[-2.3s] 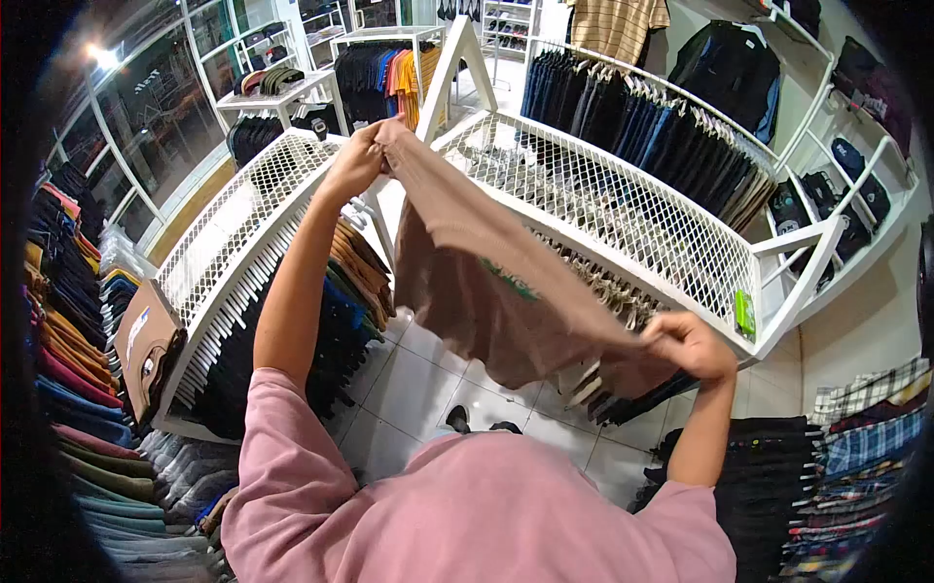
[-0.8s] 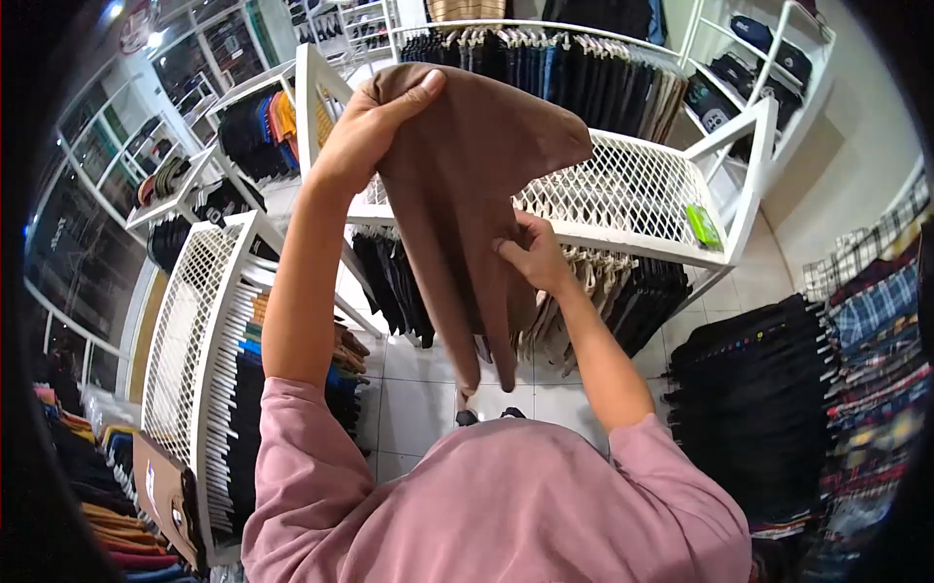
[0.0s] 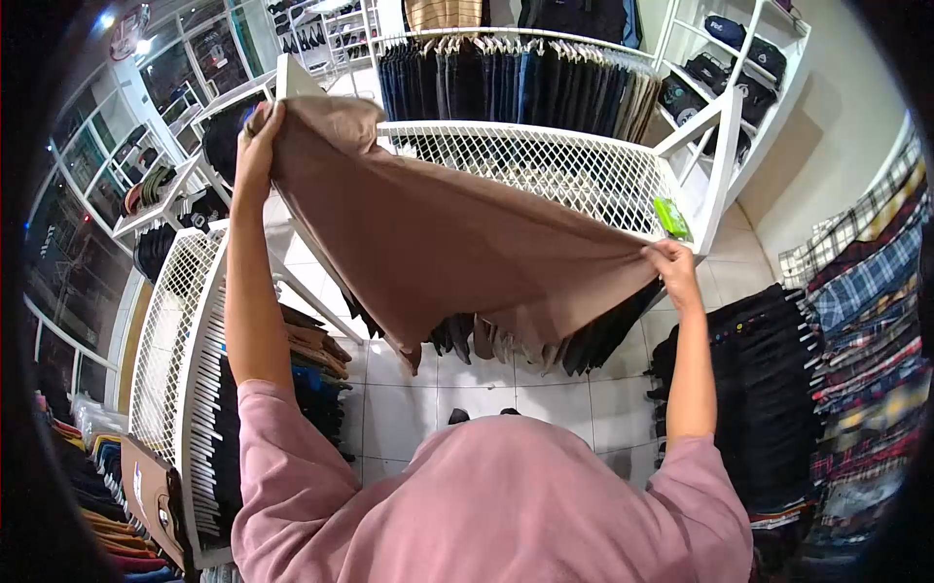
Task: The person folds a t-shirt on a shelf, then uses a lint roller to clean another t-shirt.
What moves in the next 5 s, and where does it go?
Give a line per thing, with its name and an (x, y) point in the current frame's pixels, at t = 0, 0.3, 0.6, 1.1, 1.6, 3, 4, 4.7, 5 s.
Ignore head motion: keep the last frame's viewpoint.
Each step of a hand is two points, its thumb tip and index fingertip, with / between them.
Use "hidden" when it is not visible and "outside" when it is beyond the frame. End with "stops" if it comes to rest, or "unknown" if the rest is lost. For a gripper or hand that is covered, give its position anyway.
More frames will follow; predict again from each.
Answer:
light brown t-shirt with green print: (452, 248) (467, 241) (456, 174) (488, 177) (468, 189) (470, 193) (460, 190) (475, 199) (469, 195)
left hand: (279, 103)/(285, 101) (285, 142)/(287, 141) (276, 100)/(280, 101) (386, 64)/(385, 71) (330, 124)/(342, 127) (346, 111)/(350, 106) (342, 212)/(338, 205) (358, 250)/(358, 254) (319, 256)/(325, 258)
right hand: (643, 250)/(643, 250) (680, 205)/(673, 202) (701, 155)/(695, 153) (619, 115)/(621, 121) (637, 162)/(633, 159) (627, 137)/(633, 138) (606, 245)/(622, 239) (604, 257)/(609, 260) (626, 262)/(627, 264)

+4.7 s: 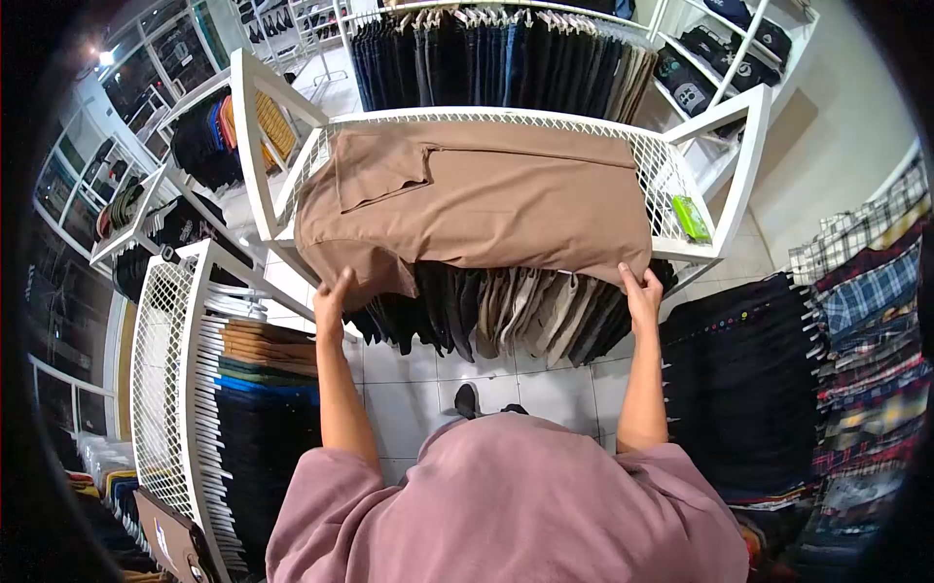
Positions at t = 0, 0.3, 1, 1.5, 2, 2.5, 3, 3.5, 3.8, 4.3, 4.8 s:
light brown t-shirt with green print: (479, 204) (476, 208) (466, 167) (430, 168) (422, 170) (424, 173) (434, 174) (436, 163) (444, 161) (498, 169) (523, 168)
left hand: (348, 271)/(348, 273) (305, 295)/(312, 293) (365, 143)/(358, 134) (320, 200)/(289, 203) (320, 217)/(306, 222) (305, 195)/(293, 213) (300, 196)/(299, 201) (306, 192)/(297, 192) (391, 186)/(385, 171) (537, 225)/(535, 203) (569, 229)/(568, 217)
right hand: (622, 265)/(627, 266) (649, 274)/(648, 275) (620, 180)/(634, 177) (399, 169)/(401, 152) (321, 190)/(326, 181) (327, 204)/(335, 187) (409, 142)/(422, 133) (393, 173)/(385, 163) (459, 200)/(471, 165) (636, 227)/(654, 227) (648, 226)/(656, 225)

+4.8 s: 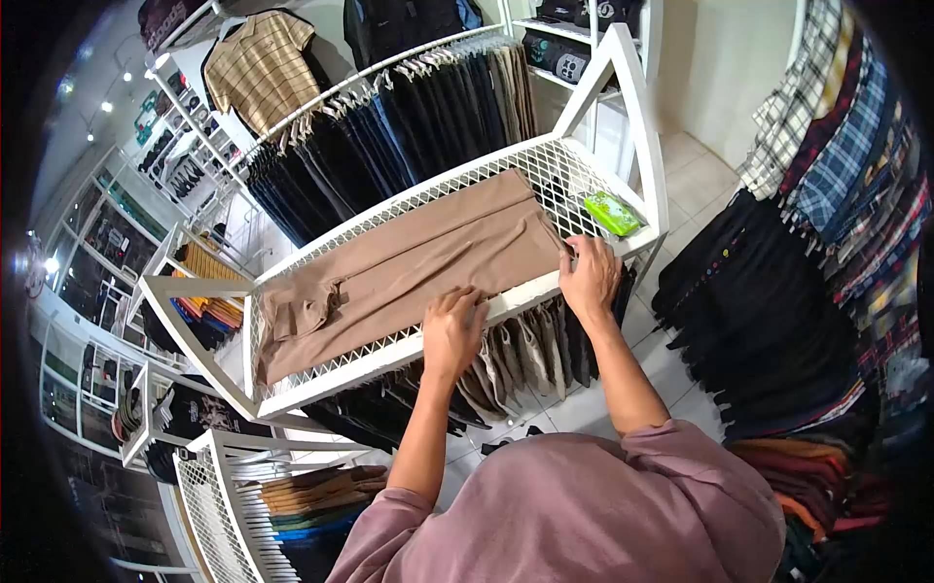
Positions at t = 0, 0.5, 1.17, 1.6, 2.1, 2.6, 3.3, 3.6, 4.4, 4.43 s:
light brown t-shirt with green print: (412, 271) (407, 271) (348, 291) (302, 308) (308, 326) (278, 316) (352, 336) (361, 336) (373, 388) (374, 387)
left hand: (483, 308)/(477, 294) (561, 264)/(557, 252) (378, 274)/(385, 273) (239, 360)/(248, 357) (253, 371)/(249, 381) (230, 350)/(231, 364) (368, 425)/(359, 413) (356, 401)/(356, 393) (382, 461)/(367, 438) (383, 459)/(368, 436)
right hand: (566, 252)/(573, 247) (515, 172)/(518, 167) (435, 137)/(426, 146) (267, 229)/(273, 226) (266, 278)/(276, 272) (249, 244)/(252, 237) (463, 317)/(441, 313) (466, 342)/(473, 338) (457, 368)/(441, 354) (458, 366)/(442, 352)

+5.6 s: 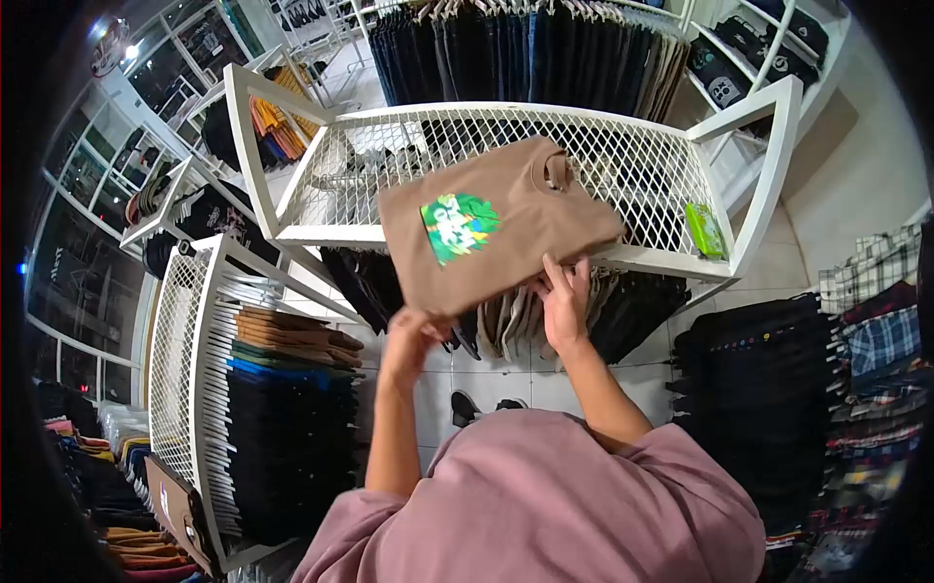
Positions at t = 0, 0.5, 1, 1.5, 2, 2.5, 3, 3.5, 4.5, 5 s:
light brown t-shirt with green print: (496, 226) (537, 271) (467, 310) (263, 459) (163, 512) (187, 509) (181, 514) stops
left hand: (434, 313)/(443, 309) (437, 293)/(455, 279) (400, 337)/(395, 308) (226, 505)/(220, 490) (138, 543)/(136, 531) (178, 545)/(187, 546) (168, 550)/(164, 556) (162, 507)/(158, 511) (269, 490)/(252, 489) (302, 407)/(286, 401)
right hand: (547, 259)/(554, 242) (595, 273)/(595, 251) (512, 304)/(509, 287) (233, 448)/(231, 432) (126, 488)/(128, 481) (161, 489)/(166, 469) (152, 490)/(145, 472) (159, 499)/(148, 471) (248, 463)/(231, 447) (300, 379)/(293, 370)

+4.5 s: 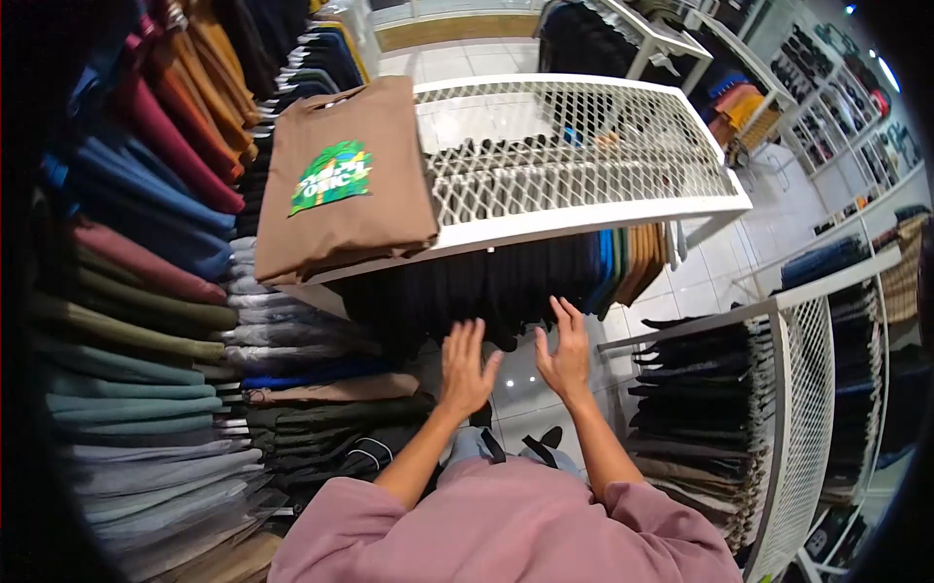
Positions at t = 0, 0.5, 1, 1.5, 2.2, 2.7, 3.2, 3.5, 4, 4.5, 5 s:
dark brown t-shirt on white hanger: hidden (663, 260) (663, 260) (654, 259) (648, 258) (652, 263) (658, 307) (691, 370) (759, 439) (766, 542) (771, 547)
left hand: (496, 355)/(477, 322) (622, 372)/(616, 342) (665, 320)/(663, 297) (653, 254)/(660, 238) (636, 268)/(658, 242) (634, 272)/(657, 243) (638, 286)/(657, 256) (691, 332)/(709, 299) (784, 430)/(802, 418) (802, 541)/(815, 519) (805, 531)/(804, 512)
right hand: (542, 331)/(556, 299) (642, 352)/(647, 339) (675, 289)/(675, 281) (666, 250)/(667, 243) (654, 247)/(661, 243) (660, 275)/(667, 268) (667, 361)/(675, 354) (707, 407)/(711, 399) (764, 498)/(776, 495) (774, 578)/(775, 573) (761, 580)/outside

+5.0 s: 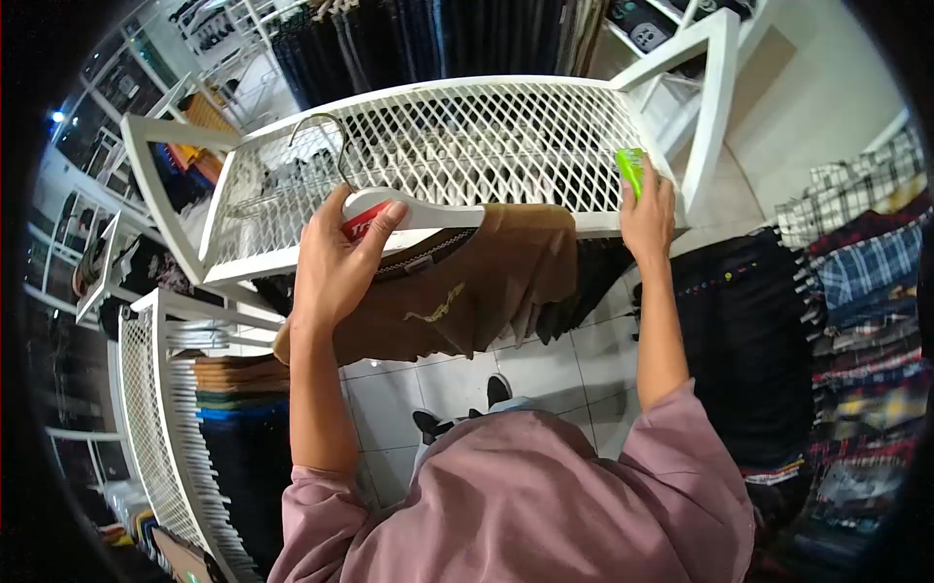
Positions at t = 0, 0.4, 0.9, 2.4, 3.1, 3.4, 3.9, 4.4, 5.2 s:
dark brown t-shirt on white hanger: (435, 289) (383, 349) (302, 395) (230, 439) (237, 450) (251, 448) (235, 448) (216, 441) (209, 449)
green lint roller: (630, 171) (474, 264) (396, 306) (305, 323) (330, 331) (347, 315) (319, 318) (309, 296) (318, 297)
left hand: (403, 205)/(369, 220) (350, 239)/(332, 243) (239, 291)/(250, 289) (194, 384)/(199, 373) (210, 412)/(213, 408) (241, 428)/(237, 418) (253, 456)/(242, 432) (247, 460)/(243, 445) (241, 459)/(236, 444)
right hand: (626, 184)/(646, 157) (458, 280)/(501, 224) (388, 312)/(418, 286) (298, 326)/(312, 289) (317, 340)/(342, 298) (342, 323)/(359, 287) (316, 323)/(318, 287) (303, 302)/(310, 266) (315, 303)/(318, 270)

